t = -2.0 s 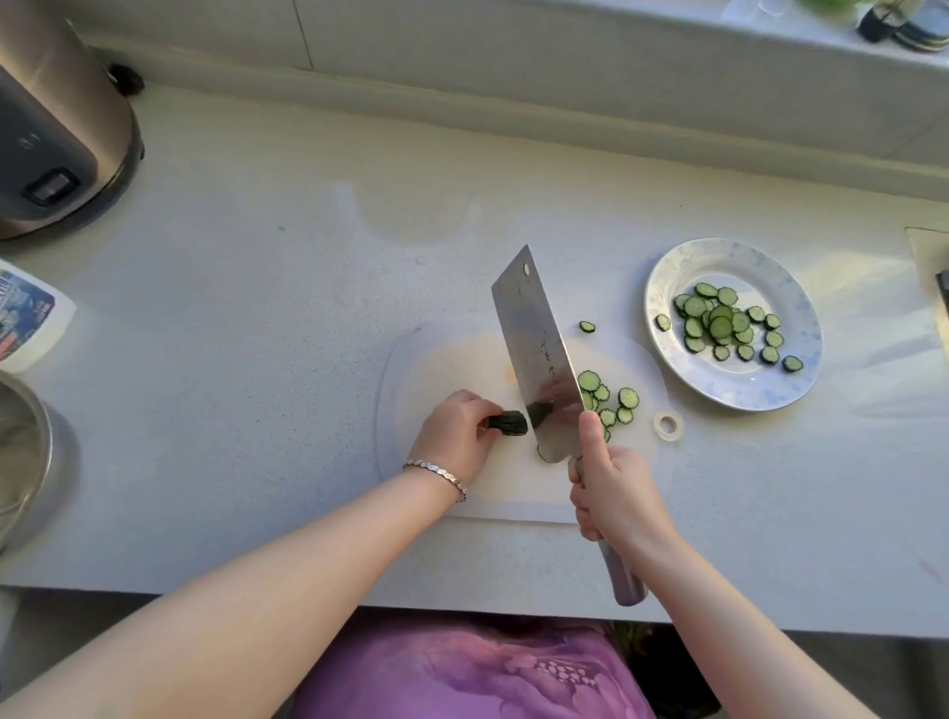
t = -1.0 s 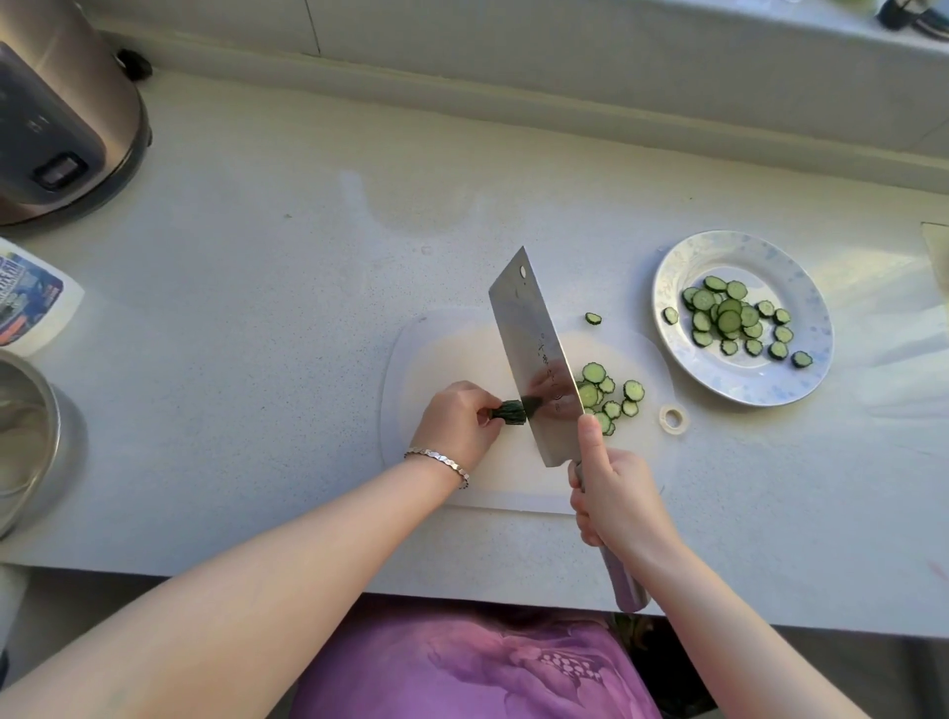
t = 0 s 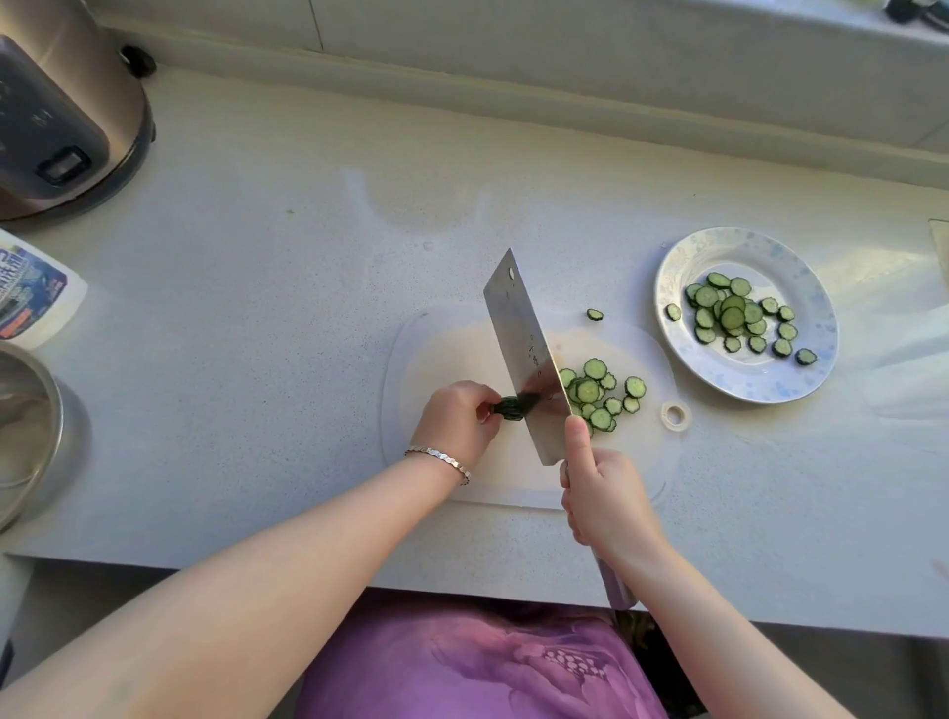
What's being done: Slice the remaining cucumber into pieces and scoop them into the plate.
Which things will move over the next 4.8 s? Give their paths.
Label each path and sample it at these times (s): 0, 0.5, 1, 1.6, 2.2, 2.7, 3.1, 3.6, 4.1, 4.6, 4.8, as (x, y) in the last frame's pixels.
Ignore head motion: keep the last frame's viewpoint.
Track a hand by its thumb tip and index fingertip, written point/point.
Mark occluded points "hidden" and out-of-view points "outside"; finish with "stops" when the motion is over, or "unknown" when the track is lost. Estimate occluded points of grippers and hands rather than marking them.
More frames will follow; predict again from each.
steel cleaver: (537, 385) (546, 382) (521, 383) (534, 386) (540, 381) (530, 382) (519, 372) (518, 374) (505, 380) (525, 359) (566, 363)
left hand: (485, 411)/(495, 399) (481, 414)/(491, 402) (491, 411)/(494, 402) (480, 415)/(494, 407) (482, 415)/(494, 404) (484, 410)/(495, 405) (490, 415)/(491, 410) (479, 417)/(487, 411) (480, 425)/(489, 423) (491, 412)/(489, 408) (513, 409)/(506, 404)
right hand: (566, 413)/(578, 480) (576, 411)/(583, 478) (544, 408)/(552, 473) (565, 408)/(575, 473) (563, 403)/(557, 469) (557, 408)/(563, 473) (542, 401)/(542, 467) (545, 409)/(552, 476) (531, 412)/(541, 478) (547, 389)/(543, 450) (594, 401)/(610, 469)

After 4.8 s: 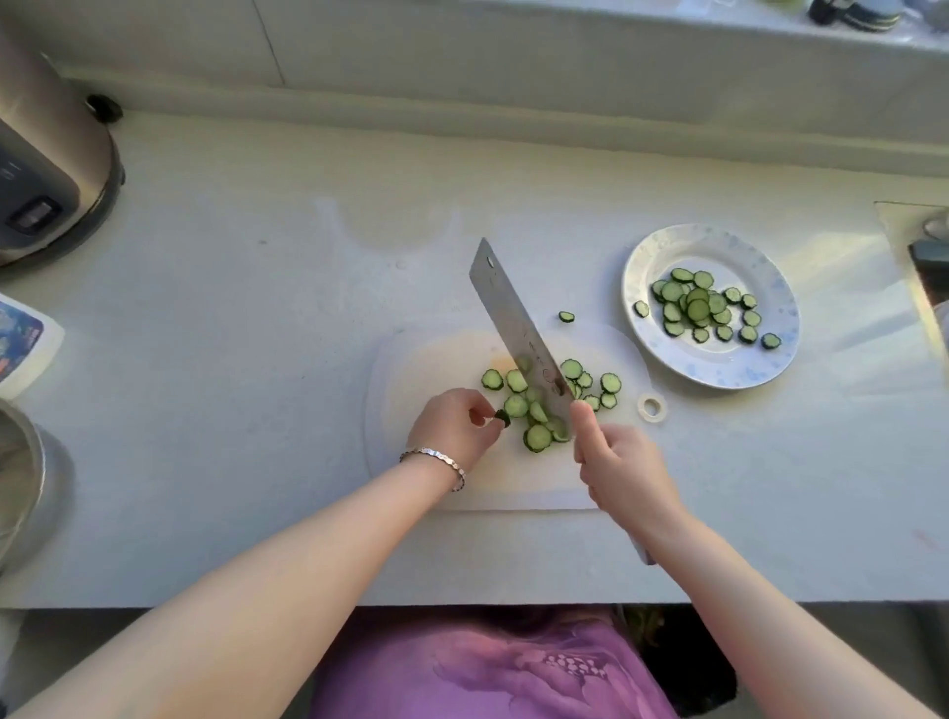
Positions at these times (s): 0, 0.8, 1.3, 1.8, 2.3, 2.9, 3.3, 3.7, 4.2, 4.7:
steel cleaver: (540, 365) (723, 353) (779, 368) (767, 368) (763, 363) (688, 423) (641, 425) (604, 433) (613, 435) (783, 340)
pile of cucumber slices: (543, 406) (543, 406) (543, 406) (543, 406) (543, 406) (543, 406) (563, 398) (556, 388) (579, 386) (744, 285)
round cucumber slice: hidden (702, 347) (756, 363) hidden hidden hidden hidden hidden hidden hidden
round cucumber slice: hidden (743, 343) (811, 343) (809, 342) hidden hidden hidden hidden hidden hidden
left hand: (495, 414)/(489, 410) (719, 375)/(729, 285) (781, 319)/(780, 264) (766, 308)/(764, 256) (780, 279)/(763, 258) (505, 382)/(476, 344) (558, 387)/(514, 350) (594, 396)/(549, 361) (619, 391)/(574, 359) (770, 291)/(737, 254)
right hand: (569, 398)/(591, 464) (736, 420)/(823, 399) (803, 397)/(873, 402) (802, 400)/(862, 402) (775, 404)/(840, 406) (730, 449)/(708, 495) (680, 456)/(666, 501) (634, 463)/(627, 506) (634, 466)/(619, 503) (796, 365)/(769, 401)

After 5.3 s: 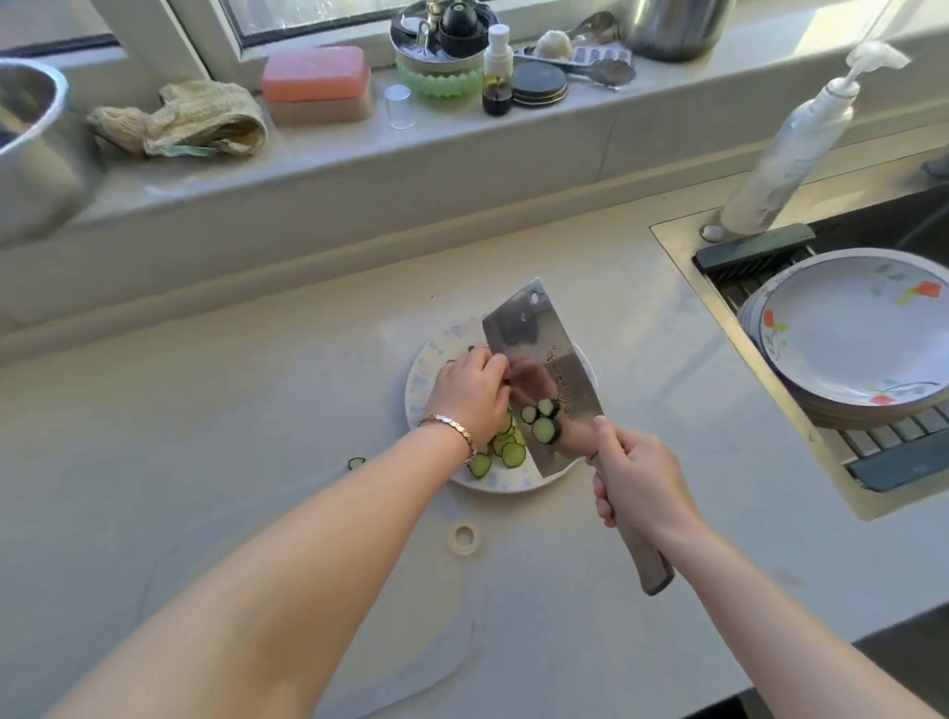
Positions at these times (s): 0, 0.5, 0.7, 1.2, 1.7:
steel cleaver: (558, 400) (572, 384) (579, 387) (499, 419) (543, 427)
small cucumber slice: (356, 463) (356, 463) (356, 463) (359, 459) (432, 394)
left hand: (507, 375)/(502, 363) (527, 394)/(524, 399) (520, 418)/(528, 411) (366, 463)/(357, 452) (424, 402)/(436, 382)
right hand: (597, 417)/(593, 469) (615, 400)/(608, 455) (621, 405)/(600, 453) (539, 435)/(524, 484) (572, 458)/(566, 502)

